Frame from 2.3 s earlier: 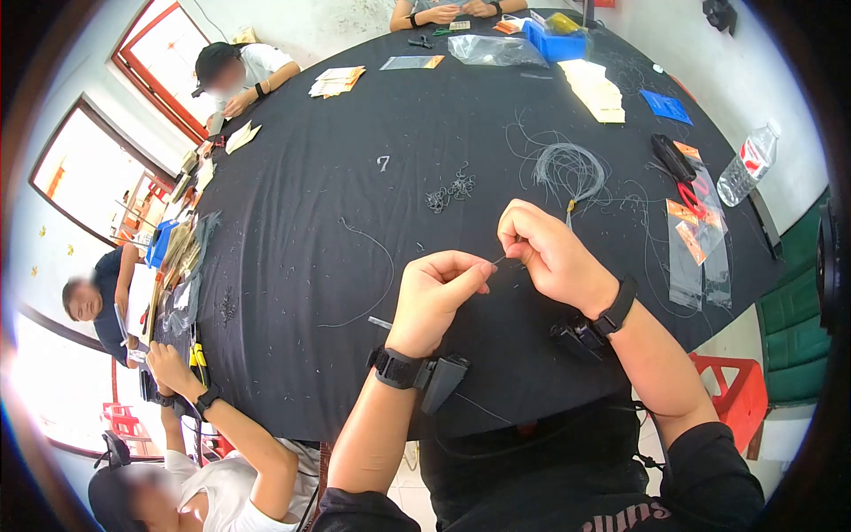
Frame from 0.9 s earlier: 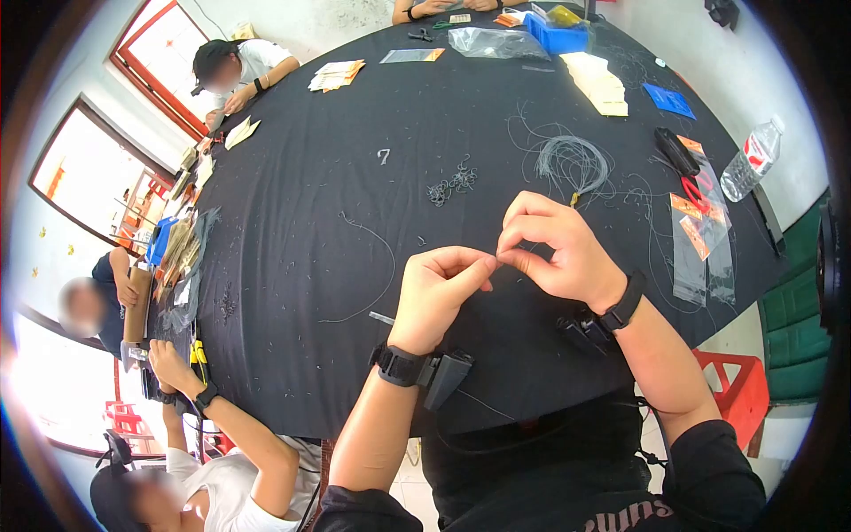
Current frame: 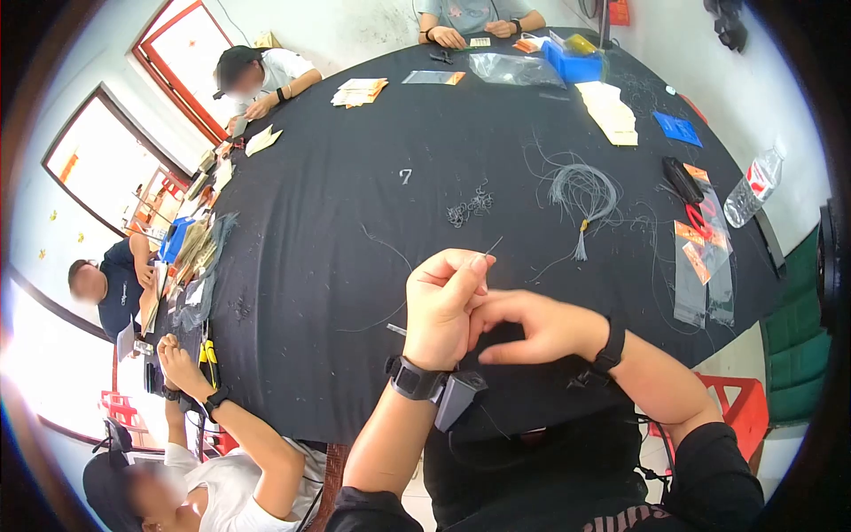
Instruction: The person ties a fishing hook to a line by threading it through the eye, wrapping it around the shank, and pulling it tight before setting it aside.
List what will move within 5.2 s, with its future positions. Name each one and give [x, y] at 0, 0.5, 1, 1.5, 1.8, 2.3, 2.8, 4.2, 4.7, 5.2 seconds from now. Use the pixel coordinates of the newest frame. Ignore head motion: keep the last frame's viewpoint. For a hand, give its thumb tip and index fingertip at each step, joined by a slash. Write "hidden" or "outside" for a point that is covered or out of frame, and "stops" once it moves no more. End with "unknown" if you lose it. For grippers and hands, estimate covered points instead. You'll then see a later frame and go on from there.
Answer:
small dark fishing hook: [484, 257] [457, 239] [444, 237] [520, 304] [530, 321] [529, 327] [526, 328] [520, 292] [524, 302] [536, 318]
thin gray fishing line strand: [479, 295] [476, 299] [515, 264] [553, 329] [553, 332] [546, 306] [544, 319] [530, 302] [536, 303] [548, 310]
left hand: [480, 259]/[483, 266] [449, 242]/[461, 243] [438, 244]/[445, 244] [512, 309]/[515, 302] [518, 326]/[521, 317] [517, 331]/[520, 324] [519, 330]/[518, 325] [506, 298]/[506, 296] [510, 306]/[511, 304] [522, 322]/[522, 318]
right hand: [488, 361]/[476, 349] [509, 359]/[483, 363] [655, 220]/[624, 274] [570, 276]/[590, 310] [555, 293]/[586, 314] [576, 303]/[573, 334] unknown

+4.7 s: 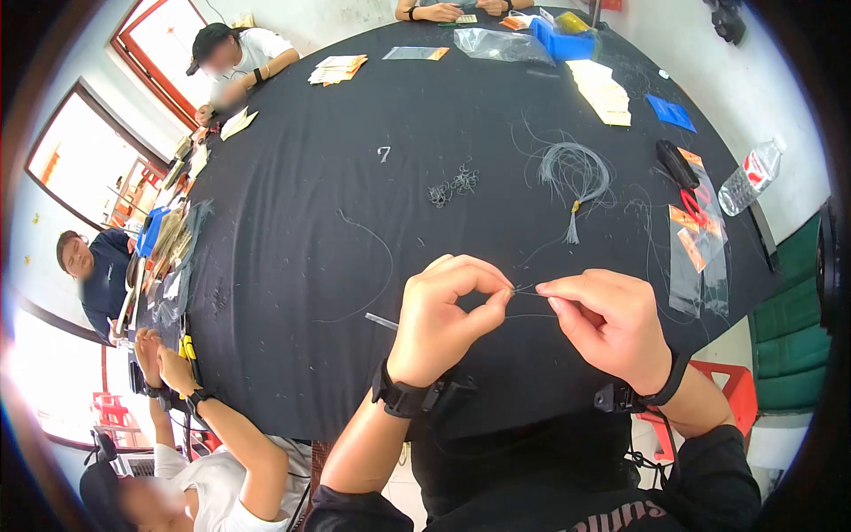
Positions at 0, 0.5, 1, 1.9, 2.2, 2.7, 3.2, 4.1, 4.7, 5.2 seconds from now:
small dark fishing hook: [515, 291] [528, 309] [526, 304] [546, 324] [545, 323] [531, 300] [553, 332] [550, 323] [544, 314] [553, 328]
thin gray fishing line strand: [528, 293] [542, 300] [538, 299] [550, 307] [549, 308] [531, 318] [556, 316] [553, 327] [544, 327] [558, 327]
left hand: [499, 296]/[500, 293] [513, 314]/[512, 309] [512, 307]/[511, 306] [525, 327]/[528, 325] [523, 326]/[525, 324] [513, 305]/[515, 301] [530, 334]/[533, 333] [531, 329]/[530, 327] [525, 317]/[531, 313] [533, 332]/[534, 328]
right hand: [561, 303]/[552, 291] [570, 289]/[567, 280] [554, 298]/[557, 293] [564, 290]/[567, 284] [558, 294]/[563, 288] [541, 339]/[542, 330] [568, 301]/[570, 293] [537, 329]/[539, 326] [553, 335]/[554, 328] [558, 314]/[567, 309]

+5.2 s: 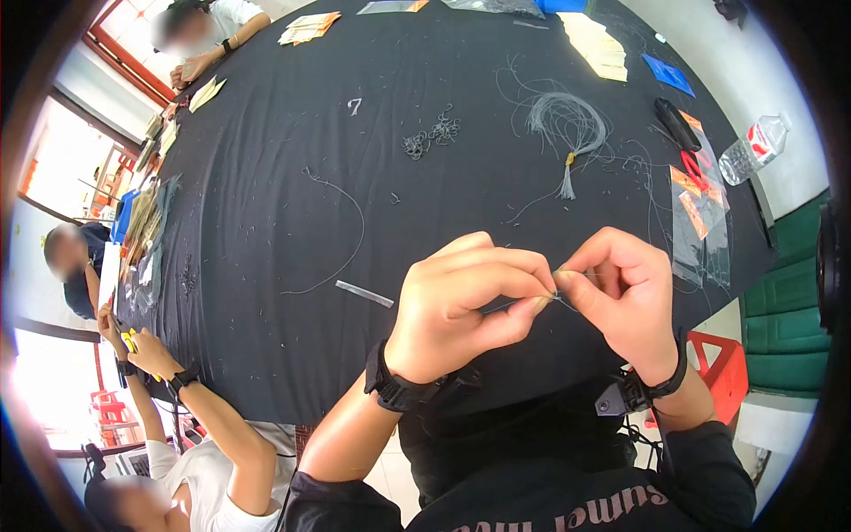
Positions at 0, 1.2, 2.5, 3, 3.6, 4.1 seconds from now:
small dark fishing hook: [555, 297] [554, 297] [559, 299] [552, 284] [543, 271] [545, 288]
thin gray fishing line strand: [560, 295] [560, 294] [564, 299] [556, 291] [541, 285] [555, 291]
left hand: [530, 302]/[531, 297] [530, 301]/[534, 298] [535, 304]/[541, 301] [532, 289]/[529, 284] [514, 276]/[517, 274] [510, 291]/[516, 290]
right hand: [559, 279]/[569, 273] [561, 274]/[574, 276] [565, 273]/[573, 267] [557, 270]/[572, 271] [544, 308]/[550, 296] [535, 329]/[544, 318]

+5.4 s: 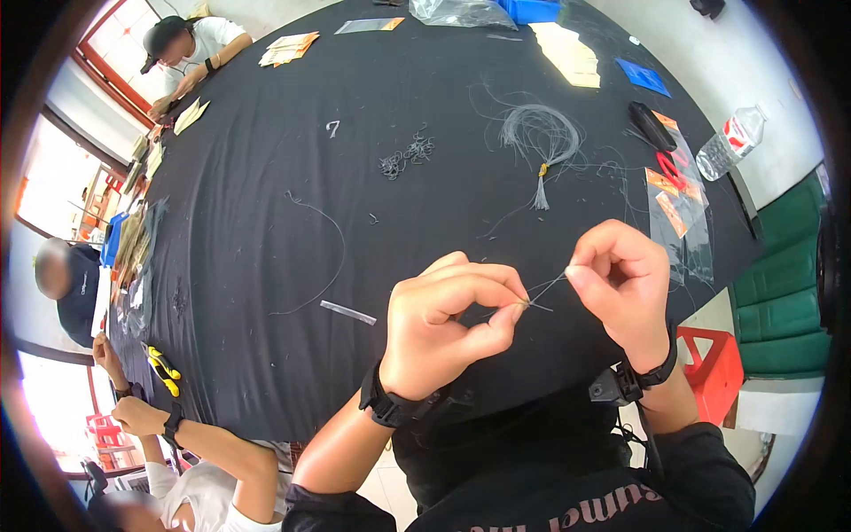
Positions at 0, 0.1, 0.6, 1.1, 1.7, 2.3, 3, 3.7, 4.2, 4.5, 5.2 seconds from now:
small dark fishing hook: [528, 303] [521, 291] [520, 288] [526, 299] [527, 299] [532, 317] [535, 312] [543, 330] [537, 328] [533, 322] [509, 277]
thin gray fishing line strand: [547, 286] [545, 302] [549, 296] [551, 285] [556, 300] [538, 307] [547, 312] [549, 306] [550, 304] [538, 311] [516, 315]
left hand: [508, 311]/[505, 308] [500, 296]/[498, 297] [499, 297]/[498, 292] [504, 306]/[503, 303] [506, 306]/[506, 300] [514, 319]/[507, 319] [509, 314]/[514, 313] [518, 331]/[521, 327] [514, 332]/[510, 327] [516, 327]/[507, 324] [488, 285]/[484, 283]
right hand: [566, 272]/[577, 263] [568, 314]/[578, 304] [574, 300]/[584, 289] [580, 269]/[591, 262] [581, 305]/[592, 294] [539, 287]/[546, 281] [558, 312]/[570, 300] [554, 275]/[563, 267] [563, 278]/[571, 269] [544, 297]/[551, 288] [522, 340]/[526, 341]

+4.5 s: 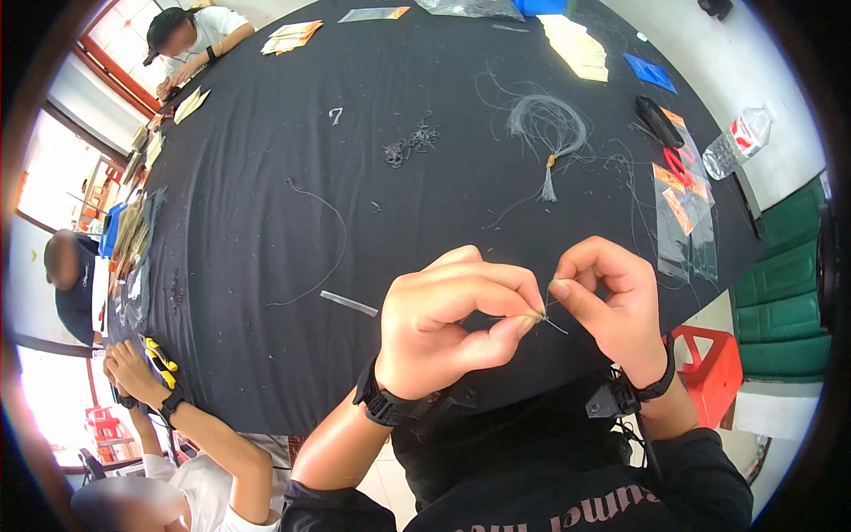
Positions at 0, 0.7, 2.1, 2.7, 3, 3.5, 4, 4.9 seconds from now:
small dark fishing hook: [544, 317] [519, 269] [520, 274] [517, 273] [528, 282] [552, 325] [537, 299] [550, 317]
thin gray fishing line strand: [548, 305] [525, 309] [540, 304] [532, 282] [538, 296] [557, 319] [535, 312] [557, 320]
left hand: [526, 322]/[516, 318] [496, 277]/[493, 274] [493, 282]/[503, 279] [488, 278]/[499, 279] [497, 287]/[510, 287] [526, 325]/[530, 324] [509, 301]/[514, 299] [529, 321]/[530, 317]
right hand: [553, 290]/[561, 281] [530, 335]/[535, 336] [561, 320]/[566, 329] [560, 286]/[565, 310] [556, 303]/[549, 302] [559, 292]/[563, 285] [538, 316]/[545, 309] [559, 289]/[571, 285]

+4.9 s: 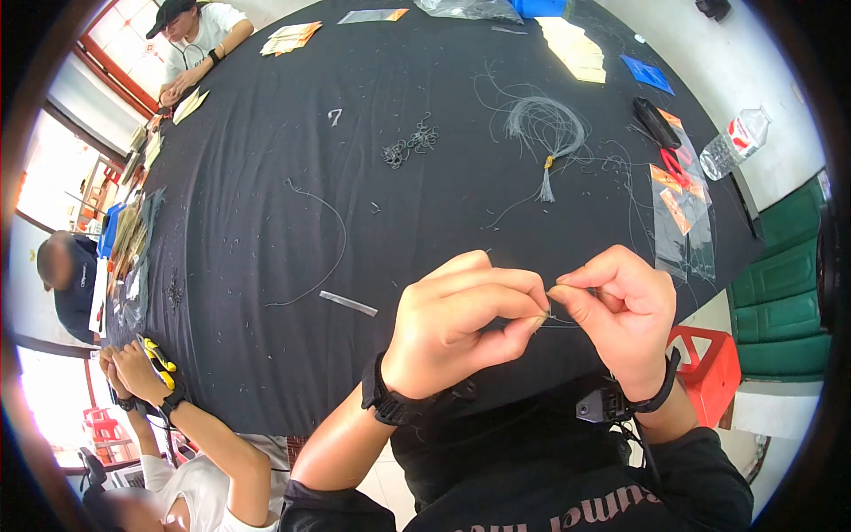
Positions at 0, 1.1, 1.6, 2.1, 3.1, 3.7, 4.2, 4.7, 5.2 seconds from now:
small dark fishing hook: [549, 315] [541, 300] [549, 309] [551, 307] [546, 296] [544, 300] [539, 290] [526, 274] [544, 301]
thin gray fishing line strand: [556, 318] [544, 313] [556, 317] [556, 313] [550, 309] [552, 308] [543, 307] [526, 297] [552, 309]
left hand: [528, 319]/[529, 315] [522, 303]/[518, 303] [528, 316]/[532, 309] [534, 313]/[533, 305] [522, 304]/[527, 296] [527, 309]/[529, 301] [521, 297]/[521, 291] [506, 283]/[511, 273] [529, 309]/[533, 297]
right hand: [558, 288]/[569, 283] [546, 301]/[557, 298] [561, 300]/[567, 293] [558, 287]/[571, 283] [558, 295]/[558, 280] [548, 287]/[566, 272] [547, 281]/[563, 284] [536, 311]/[535, 295] [547, 285]/[556, 270]

